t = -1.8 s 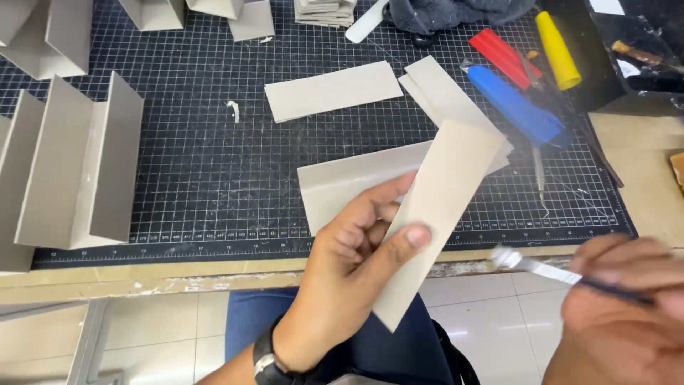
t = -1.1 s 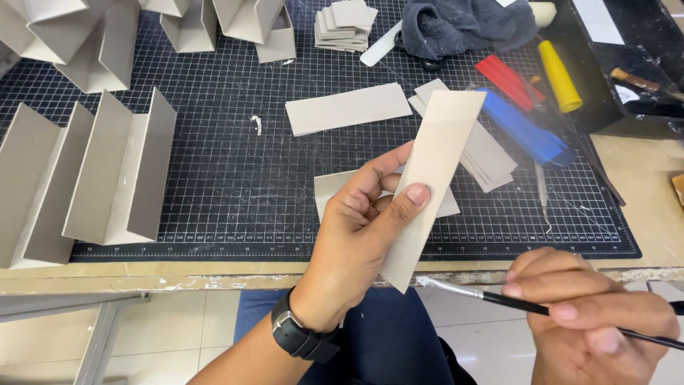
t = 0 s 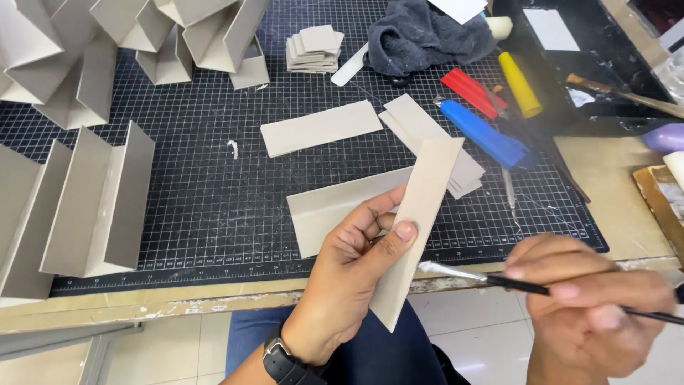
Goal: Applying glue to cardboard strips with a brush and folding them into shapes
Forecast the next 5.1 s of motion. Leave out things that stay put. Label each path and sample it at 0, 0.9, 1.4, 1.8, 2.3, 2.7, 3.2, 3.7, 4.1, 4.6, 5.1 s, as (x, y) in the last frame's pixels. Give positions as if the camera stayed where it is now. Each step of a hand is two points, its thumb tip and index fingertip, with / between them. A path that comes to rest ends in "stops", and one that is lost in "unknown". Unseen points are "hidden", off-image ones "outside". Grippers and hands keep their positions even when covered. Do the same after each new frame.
grey cardboard strip: (417, 231) (430, 249) (427, 245) (419, 243) (416, 250) (416, 252) (414, 260) (417, 267) stops
thin black-handled glue brush: (552, 291) (644, 89) (632, 88) (593, 240) (566, 285) (568, 292) (581, 260) (604, 234) (614, 226) (614, 210) (604, 230)
left hand: (409, 228)/(413, 188) (424, 245)/(431, 210) (420, 242)/(427, 206) (413, 239)/(420, 205) (413, 244)/(420, 209) (412, 245)/(421, 213) (413, 252)/(424, 220) (416, 256)/(429, 226) (415, 259)/(427, 229) stops
right hand: (596, 305)/(558, 294) (647, 81)/(632, 90) (671, 74)/(654, 78) (661, 261)/(635, 237) (595, 302)/(562, 288) (592, 307)/(555, 288) (601, 271)/(572, 258) (622, 241)/(600, 233) (658, 222)/(619, 224) (643, 206)/(618, 212) (625, 219)/(602, 221)

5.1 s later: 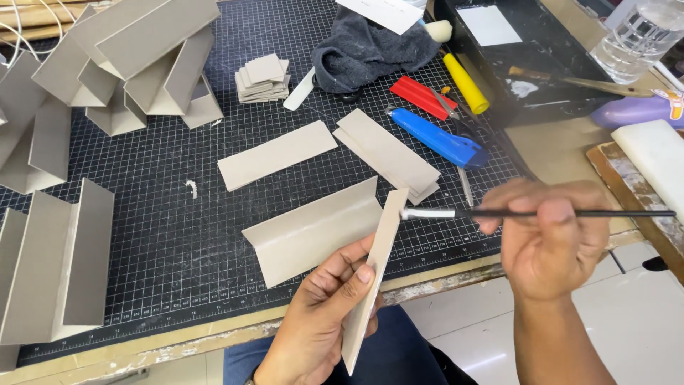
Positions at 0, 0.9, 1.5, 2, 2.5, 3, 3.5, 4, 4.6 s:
thin black-handled glue brush: (539, 214) (604, 63) (597, 66) (555, 207) (543, 207) (539, 225) (539, 214) (537, 202) (512, 270)
right hand: (554, 202)/(536, 206) (584, 56)/(585, 74) (599, 53)/(593, 66) (593, 191)/(559, 198) (573, 190)/(549, 197) (576, 208)/(540, 216) (563, 210)/(538, 217) (557, 191)/(533, 197) (523, 265)/(484, 266)

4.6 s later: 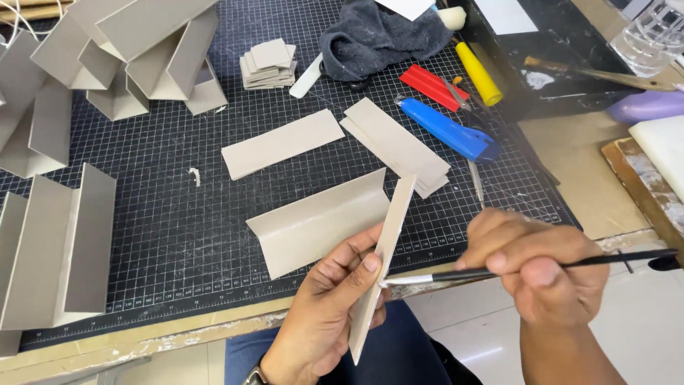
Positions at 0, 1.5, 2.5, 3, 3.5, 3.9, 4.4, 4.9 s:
grey cardboard strip: (383, 267) (387, 242) (385, 245) (375, 264) (374, 267) (354, 241) (257, 336) (296, 338)
thin black-handled glue brush: (529, 267) (504, 297) (507, 300) (632, 85) (614, 83) hidden hidden hidden
left hand: (376, 258)/(393, 226) (376, 236)/(392, 205) (375, 241)/(391, 208) (368, 258)/(388, 225) (364, 267)/(372, 220) (335, 261)/(332, 207) (250, 279)/(271, 298) (255, 317)/(285, 355)
right hand: (541, 262)/(500, 262) (548, 298)/(500, 292) (541, 305)/(493, 297) (682, 85)/(649, 88) (601, 78)/(607, 89) (619, 157)/(653, 132) (392, 216)/(365, 198) (388, 252)/(380, 246)

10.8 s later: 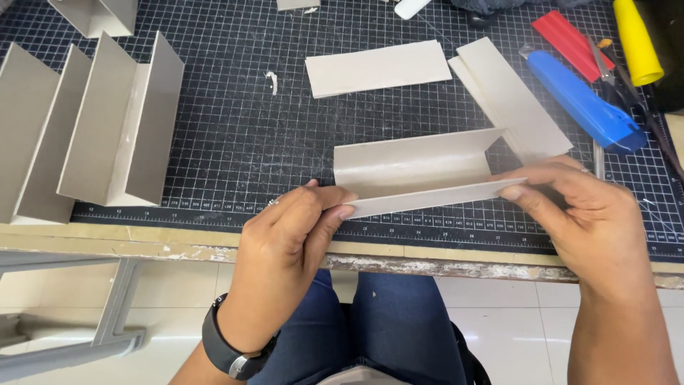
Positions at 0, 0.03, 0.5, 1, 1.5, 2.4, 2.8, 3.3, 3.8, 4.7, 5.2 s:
grey cardboard strip: (431, 198) (430, 198) (432, 196) (433, 196) (438, 197) (425, 199) (423, 198) (421, 198) (422, 195) stops
left hand: (341, 211)/(343, 210) (341, 211)/(342, 211) (345, 213)/(344, 206) (362, 202)/(388, 177) (357, 206)/(402, 165) (440, 200)/(472, 155) (442, 196)/(477, 151) (440, 196)/(477, 151) (435, 197)/(478, 147) (436, 193)/(478, 148) (439, 193)/(478, 148)
right hand: (507, 193)/(504, 188) (508, 193)/(503, 188) (508, 192)/(506, 184) (508, 193)/(506, 183) (506, 194)/(503, 182) (503, 193)/(497, 184) (503, 194)/(498, 182) (503, 195)/(501, 181) (519, 185)/(509, 172) (505, 192)/(494, 172) (498, 193)/(492, 175)

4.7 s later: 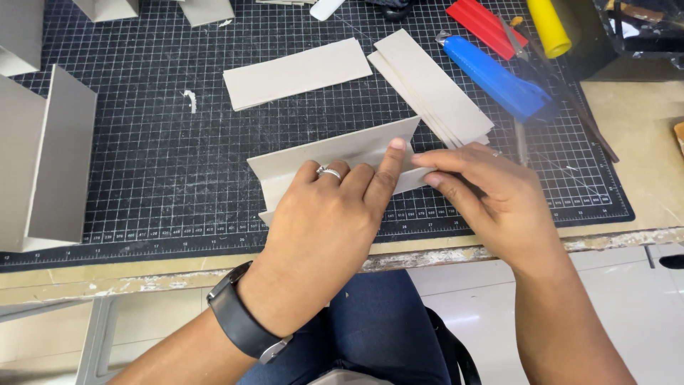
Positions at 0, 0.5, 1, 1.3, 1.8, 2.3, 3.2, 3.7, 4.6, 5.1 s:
grey cardboard strip: (349, 195) (347, 193) (349, 197) (337, 200) (341, 201) stops
left hand: (365, 190)/(395, 141) (368, 190)/(395, 140) (290, 209)/(302, 163) (247, 231)/(263, 201) (248, 233)/(273, 205) (257, 235)/(270, 198) (235, 229)/(269, 197) (257, 235)/(271, 195) (253, 236)/(271, 196) (245, 231)/(270, 197)

